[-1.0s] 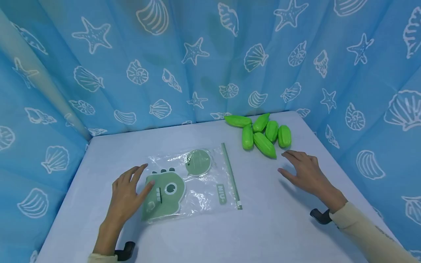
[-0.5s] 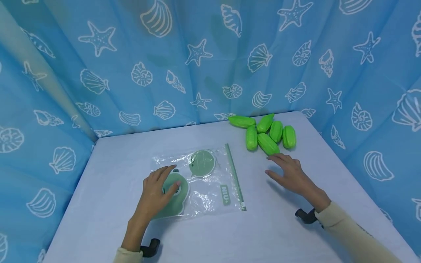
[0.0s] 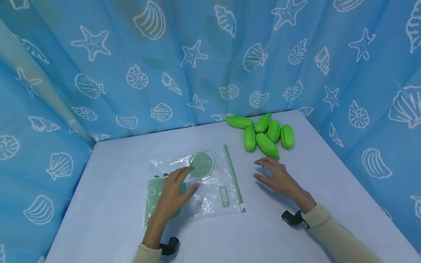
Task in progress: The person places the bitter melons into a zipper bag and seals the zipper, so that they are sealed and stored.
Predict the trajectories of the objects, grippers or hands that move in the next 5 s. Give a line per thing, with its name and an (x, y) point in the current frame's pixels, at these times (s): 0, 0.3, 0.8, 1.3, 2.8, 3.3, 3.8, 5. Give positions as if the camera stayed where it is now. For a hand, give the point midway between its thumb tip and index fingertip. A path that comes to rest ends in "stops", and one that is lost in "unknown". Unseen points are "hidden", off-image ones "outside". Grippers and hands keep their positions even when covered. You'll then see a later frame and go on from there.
left hand: (200, 174) (206, 174) (213, 172) (220, 170) (236, 168) (234, 172) (225, 167) (215, 160)
right hand: (256, 167) (251, 168) (243, 170) (239, 173) (236, 173) (235, 173) stops

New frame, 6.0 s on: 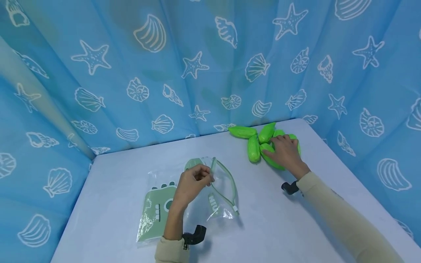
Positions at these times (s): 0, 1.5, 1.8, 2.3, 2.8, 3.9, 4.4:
green bitter melon: (270, 156) (276, 154) (267, 154) (250, 158) (235, 166) (220, 171) (221, 182)
right hand: (268, 145) (275, 143) (270, 143) (257, 149) (244, 157) (226, 167) (222, 170)

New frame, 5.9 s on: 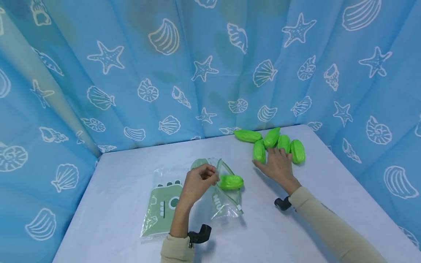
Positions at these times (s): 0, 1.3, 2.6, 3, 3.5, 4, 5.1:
green bitter melon: (259, 152) (259, 152) (249, 180) (239, 181) (232, 181) (227, 182) (228, 182)
right hand: (262, 156) (267, 158) (259, 185) (251, 185) (241, 183) (234, 180) (255, 173)

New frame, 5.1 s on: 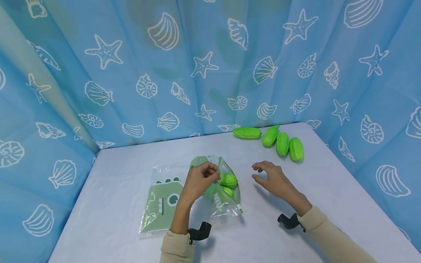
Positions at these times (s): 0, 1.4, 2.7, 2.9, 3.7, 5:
green bitter melon: (296, 149) (297, 147) (300, 143) (299, 142) (272, 149) (236, 174)
right hand: (254, 170) (298, 150) (304, 149) (304, 148) (280, 155) (247, 177)

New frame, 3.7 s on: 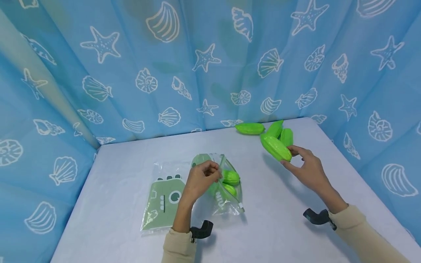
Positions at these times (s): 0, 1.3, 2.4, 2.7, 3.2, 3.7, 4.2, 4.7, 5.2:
green bitter melon: (276, 148) (239, 173) (228, 174) stops
right hand: (284, 153) (251, 175) (233, 174) (230, 174) (234, 174) (257, 162) (273, 151) (279, 145) (285, 144)

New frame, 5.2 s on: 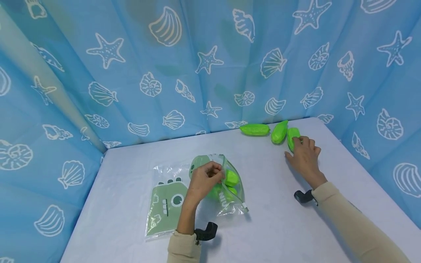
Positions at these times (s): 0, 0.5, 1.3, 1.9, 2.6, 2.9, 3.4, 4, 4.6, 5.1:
green bitter melon: (294, 139) (295, 139) (296, 139) (293, 138) (290, 138) (289, 139) (291, 140) (288, 140) (262, 157) (250, 166)
right hand: (290, 145) (293, 145) (296, 145) (297, 145) (297, 146) (297, 146) (302, 147) (299, 149) (279, 162) (269, 169)

